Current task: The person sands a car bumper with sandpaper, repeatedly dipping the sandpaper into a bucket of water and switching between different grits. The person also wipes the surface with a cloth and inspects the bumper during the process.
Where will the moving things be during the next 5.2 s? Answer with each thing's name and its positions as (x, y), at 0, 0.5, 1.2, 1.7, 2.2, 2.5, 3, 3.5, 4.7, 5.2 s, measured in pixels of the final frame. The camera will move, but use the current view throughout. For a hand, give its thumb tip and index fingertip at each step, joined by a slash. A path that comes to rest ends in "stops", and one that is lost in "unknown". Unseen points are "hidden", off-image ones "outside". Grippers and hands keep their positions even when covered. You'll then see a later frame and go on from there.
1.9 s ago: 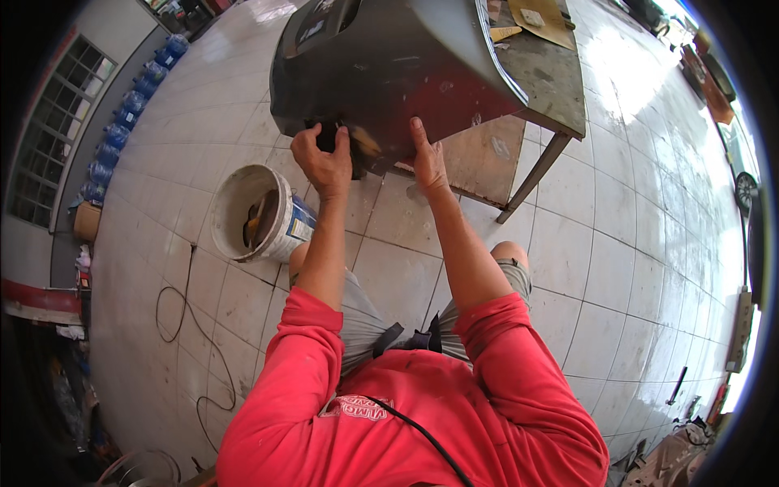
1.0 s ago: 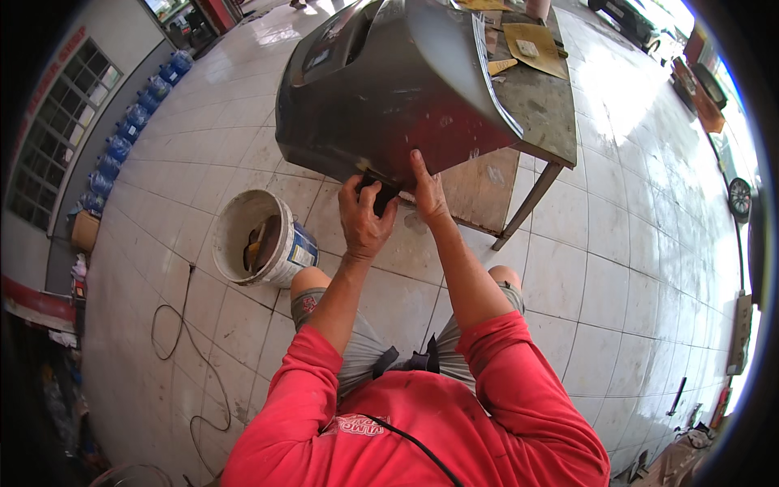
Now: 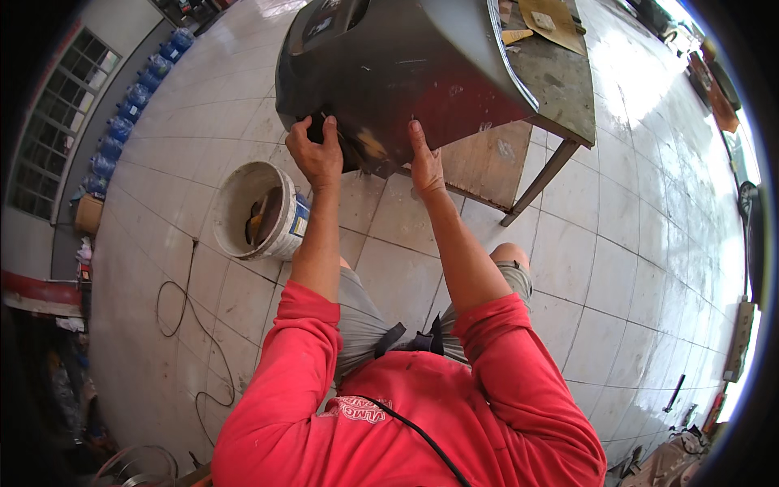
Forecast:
black sanding block wrapped in sandpaper: (326, 134) (385, 172) (383, 167) (360, 150) (348, 143) (327, 132) (377, 168) (363, 162) (368, 166) (372, 162)
left hand: (341, 127)/(318, 124) (400, 164)/(369, 155) (394, 159)/(369, 147) (371, 145)/(351, 129) (361, 134)/(341, 127) (343, 120)/(325, 116) (391, 170)/(374, 159) (382, 162)/(361, 145) (385, 174)/(378, 154) (390, 169)/(386, 148)

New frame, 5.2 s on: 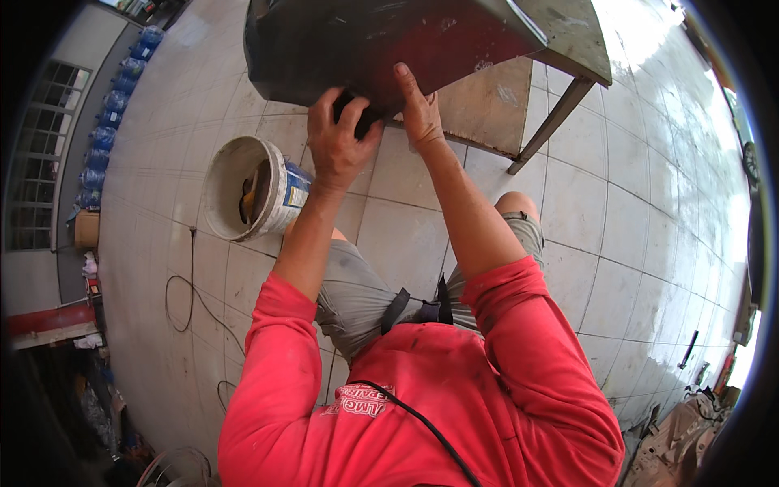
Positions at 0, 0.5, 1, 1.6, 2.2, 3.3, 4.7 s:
black sanding block wrapped in sandpaper: (354, 113) (354, 125) (334, 117) (361, 113) (328, 128) (323, 108) (382, 108)
left hand: (375, 119)/(368, 96) (373, 131)/(363, 112) (350, 109)/(319, 102) (378, 121)/(365, 99) (347, 115)/(313, 106) (331, 87)/(304, 98) (411, 116)/(386, 94)
right hand: (399, 60)/(398, 57) (396, 60)/(397, 60) (403, 67)/(405, 60) (403, 65)/(408, 61) (400, 64)/(404, 58) (399, 64)/(405, 60) (424, 70)/(416, 64)

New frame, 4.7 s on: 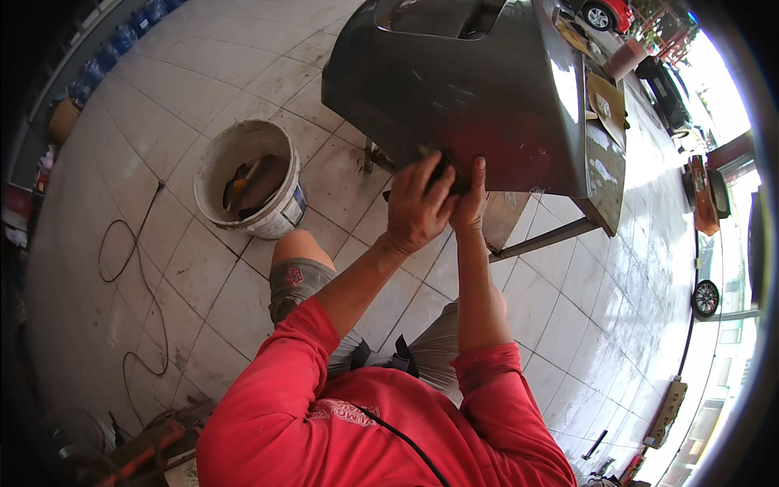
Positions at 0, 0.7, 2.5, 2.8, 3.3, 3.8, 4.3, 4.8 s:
black sanding block wrapped in sandpaper: (436, 178) (444, 95) (525, 173) (469, 183) (546, 135) (537, 64) (555, 144) (527, 59)
left hand: (455, 196)/(448, 169) (460, 99)/(447, 68) (511, 184)/(532, 169) (467, 187)/(485, 169) (533, 137)/(542, 107) (546, 76)/(542, 46) (543, 155)/(556, 124) (529, 63)/(526, 32)
right hand: (480, 161)/(469, 148) (458, 153)/(455, 144) (434, 166)/(420, 159) (436, 165)/(425, 157) (440, 168)/(427, 161) (440, 164)/(427, 154) (444, 166)/(432, 158) (518, 225)/(501, 231)

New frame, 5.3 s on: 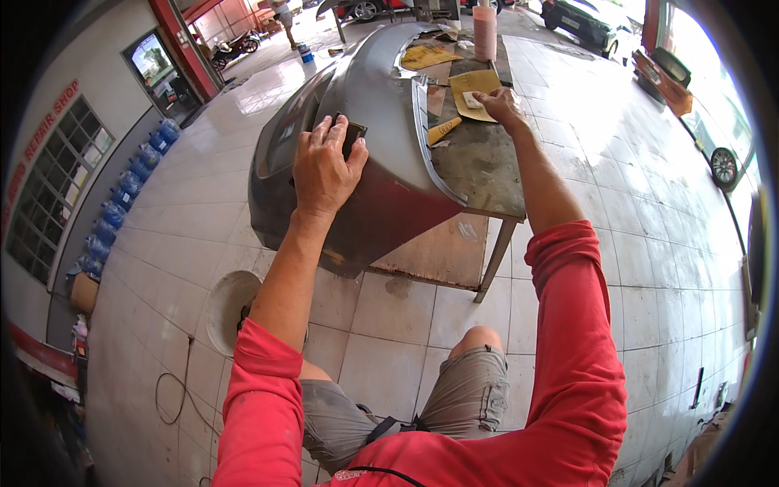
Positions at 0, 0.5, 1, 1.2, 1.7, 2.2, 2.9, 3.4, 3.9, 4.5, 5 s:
black sanding block wrapped in sandpaper: (346, 140) (344, 140) (346, 144) (344, 143) (342, 145) (334, 127) (335, 161) stops
small pale block: (473, 100) (478, 95) (394, 71) (380, 88) stops
black sandpaper sheet with yellow back: (477, 93) (477, 93) (477, 93) (477, 93) (469, 92) (603, 182) (428, 337) (387, 316) (376, 323) (371, 340) (366, 349)
left hand: (356, 139)/(339, 118) (360, 144)/(342, 120) (358, 144)/(340, 120) (361, 143)/(342, 120) (363, 139)/(342, 117) (370, 131)/(368, 100) (387, 329)/(400, 318) (360, 307)/(363, 308) (363, 320)/(368, 317) (350, 326)/(355, 326) (342, 331)/(348, 334)
right hand: (469, 94)/(485, 102) (470, 101)/(476, 97) (390, 77)/(407, 72) (403, 89)/(413, 78) (473, 109)/(476, 104) (643, 186)/(642, 184) (476, 277)/(472, 277) (412, 302)/(417, 303) (377, 324)/(378, 316) (383, 327)/(388, 320) (383, 330)/(376, 332)

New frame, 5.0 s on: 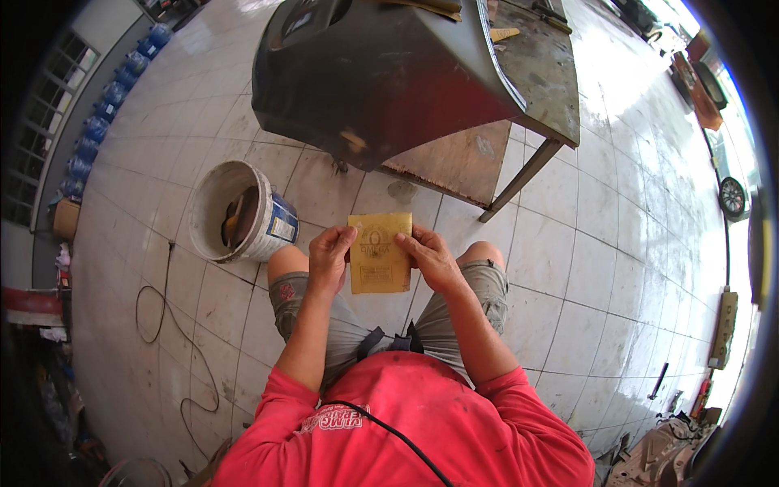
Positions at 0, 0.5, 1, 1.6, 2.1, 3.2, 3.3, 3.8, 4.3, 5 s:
black sandpaper sheet with yellow back: (380, 253) (385, 281) (405, 334) (374, 271) (383, 265) (386, 276) (384, 282) (262, 245) (254, 243) (262, 208)
black sandpaper half sheet: hidden hidden hidden hidden hidden hidden hidden (582, 110) (539, 60) (539, 60)
left hand: (350, 230)/(356, 234) (382, 248)/(370, 241) (389, 316)/(361, 301) (316, 229)/(332, 245) (359, 233)/(364, 245) (379, 239)/(377, 237) (382, 243)/(378, 243) (235, 211)/(247, 212) (198, 223)/(208, 224) (277, 212)/(279, 204)
right hand: (399, 233)/(388, 235) (382, 255)/(389, 258) (393, 310)/(411, 303) (425, 235)/(395, 203) (409, 234)/(391, 227) (391, 242)/(391, 238) (391, 250)/(394, 246) (629, 94)/(621, 92) (554, 18)/(595, 13) (392, 72)/(407, 4)

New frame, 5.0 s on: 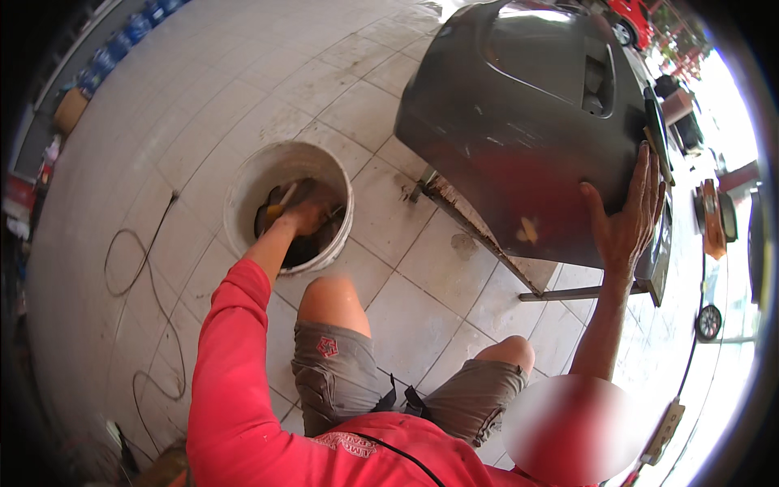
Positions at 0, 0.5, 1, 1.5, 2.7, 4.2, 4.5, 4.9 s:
black sandpaper sheet with yellow back: (319, 212) (314, 211) (307, 211) (308, 193) (479, 83) hidden (418, 82) (589, 210)
left hand: (330, 220)/(333, 209) (328, 212)/(331, 198) (307, 204)/(307, 200) (312, 178)/(310, 183) (462, 68)/(473, 76) (582, 156)/(535, 125) (444, 93)/(432, 70) (637, 188)/(583, 166)
right hand: (586, 184)/(645, 147) (423, 224)/(466, 182) (299, 224)/(310, 216) (315, 225)/(324, 201) (433, 100)/(402, 108) (577, 48)/(587, 41) stops

